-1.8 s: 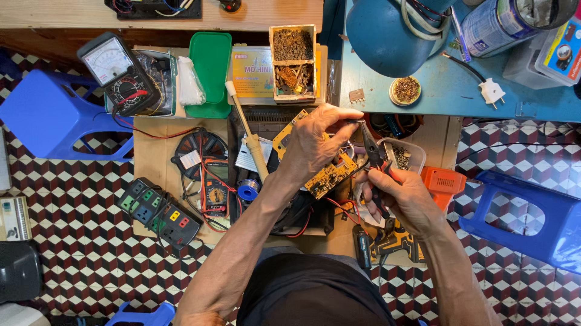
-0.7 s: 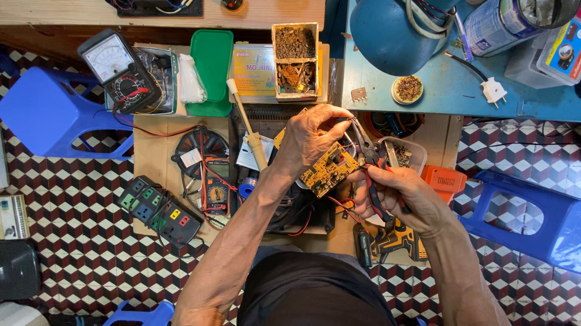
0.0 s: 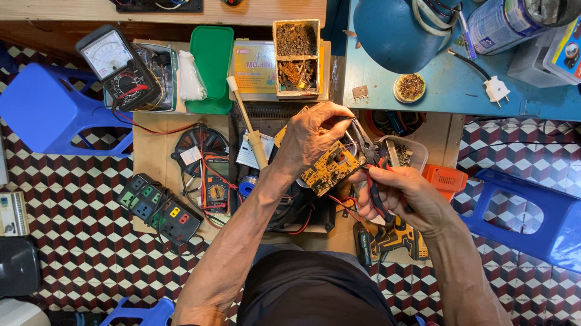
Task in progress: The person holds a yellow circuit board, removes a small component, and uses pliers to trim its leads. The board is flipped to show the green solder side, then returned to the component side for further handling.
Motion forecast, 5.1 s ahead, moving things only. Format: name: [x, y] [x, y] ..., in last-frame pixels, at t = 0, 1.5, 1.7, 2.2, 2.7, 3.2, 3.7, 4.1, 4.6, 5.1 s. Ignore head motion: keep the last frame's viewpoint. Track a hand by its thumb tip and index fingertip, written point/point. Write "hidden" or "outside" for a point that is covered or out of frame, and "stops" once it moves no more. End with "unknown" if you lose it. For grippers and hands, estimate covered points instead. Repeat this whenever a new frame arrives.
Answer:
needle-nose pliers with red and black handles: [371, 155] [370, 154] [371, 152] [372, 150] [368, 147] [364, 146] stops
left hand: [348, 122]/[350, 115] [347, 123]/[349, 118] [348, 123]/[351, 116] [352, 122]/[354, 114] [352, 120]/[353, 110] [352, 119]/[352, 107] [353, 120]/[353, 107] [350, 120]/[351, 107] stops
right hand: [378, 168]/[357, 180] [379, 165]/[360, 181] [380, 164]/[364, 181] [378, 161]/[366, 180] [373, 159]/[359, 176] [369, 156]/[354, 172] [365, 156]/[349, 173] stops

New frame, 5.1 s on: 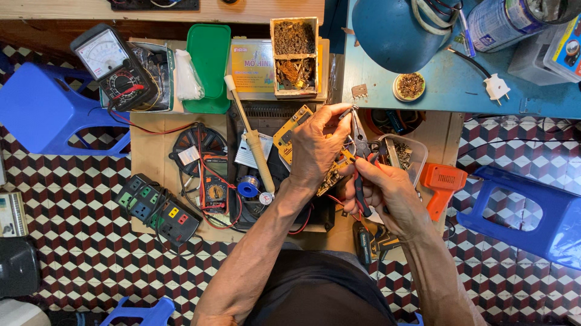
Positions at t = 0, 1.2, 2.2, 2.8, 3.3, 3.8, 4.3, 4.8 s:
needle-nose pliers with red and black handles: [362, 149] [370, 150] [371, 151] [372, 150] [374, 145] [375, 139] [377, 134] [371, 139]
small black electronic component: [349, 110] [356, 113] [358, 115] [359, 114] [356, 108] [357, 99] [360, 94] [361, 93]
left hand: [349, 118]/[348, 105] [352, 120]/[354, 109] [354, 123]/[358, 111] [356, 122]/[359, 111] [355, 114]/[354, 104] [356, 107]/[353, 98] [358, 102]/[357, 92] [358, 100]/[356, 90]
right hand: [366, 161]/[347, 173] [372, 163]/[360, 181] [374, 165]/[361, 182] [375, 164]/[361, 181] [378, 160]/[364, 175] [378, 152]/[367, 169] [383, 148]/[367, 163] [372, 156]/[350, 158]

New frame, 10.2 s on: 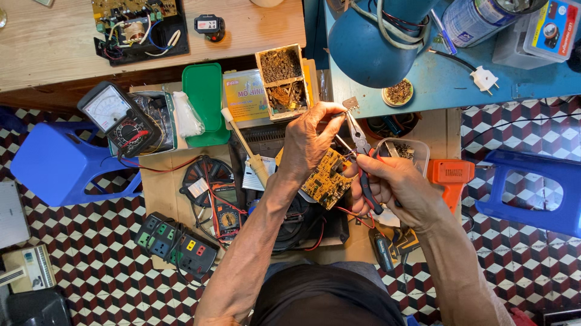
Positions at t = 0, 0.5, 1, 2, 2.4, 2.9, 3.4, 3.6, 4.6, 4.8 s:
needle-nose pliers with red and black handles: [363, 149] [360, 150] [350, 151] [363, 146] stops
small black electronic component: [343, 112] [341, 113] [334, 109] [348, 112] [349, 114] [350, 115] [352, 117] stops
left hand: [342, 118]/[342, 111] [341, 119]/[341, 110] [326, 114]/[330, 106] [337, 116]/[342, 108] [340, 116]/[342, 109] [340, 117]/[344, 111] [342, 119]/[346, 111] [342, 118]/[345, 110] [345, 120]/[350, 112] [345, 121]/[350, 113]
right hand: [366, 157]/[351, 173] [362, 158]/[348, 174] [350, 163]/[339, 180] [362, 157]/[352, 166] [361, 158]/[354, 172] [361, 162]/[351, 170] [360, 161]/[349, 171] [357, 163]/[347, 168] [360, 164]/[348, 173] [361, 164]/[348, 174]

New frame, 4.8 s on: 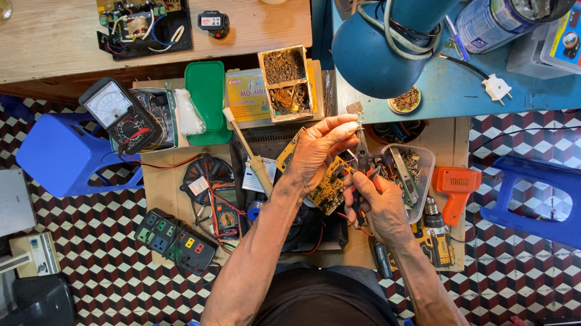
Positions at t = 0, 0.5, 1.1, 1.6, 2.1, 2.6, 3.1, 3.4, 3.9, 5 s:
small black electronic component: [359, 125] [353, 124] [350, 124] [351, 124] [349, 125] [347, 128] [349, 133] [351, 134] [351, 128] [352, 125]
left hand: [347, 129]/[352, 120] [346, 137]/[349, 116] [344, 132]/[346, 117] [345, 133]/[347, 119] [343, 135]/[347, 121] [344, 138]/[347, 123] [345, 140]/[348, 129] [347, 141]/[350, 131] [345, 138]/[350, 123] [350, 133]/[351, 120]
right hand: [361, 175]/[347, 184] [371, 169]/[352, 181] [361, 178]/[343, 184] [366, 175]/[347, 184] [366, 175]/[347, 182] [365, 176]/[349, 187] [366, 179]/[348, 188] [368, 180]/[354, 194] [355, 177]/[343, 190] [358, 179]/[342, 187]

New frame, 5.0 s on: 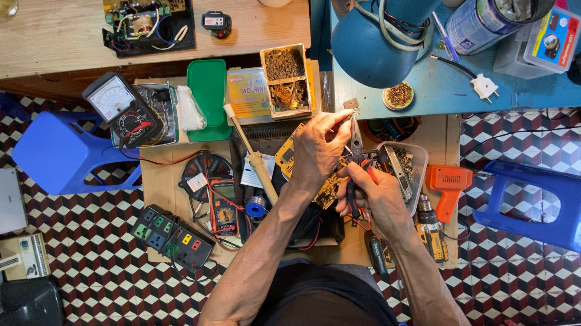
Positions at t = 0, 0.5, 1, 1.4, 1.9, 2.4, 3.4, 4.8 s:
needle-nose pliers with red and black handles: [357, 152] [357, 152] [360, 153] [357, 153] [357, 154] [358, 154] [360, 155] [370, 154]
right hand: [357, 167]/[341, 177] [356, 166]/[343, 178] [357, 166]/[348, 184] [354, 167]/[343, 182] [356, 169]/[342, 180] [358, 168]/[344, 180] [359, 167]/[351, 184] [372, 166]/[361, 184]

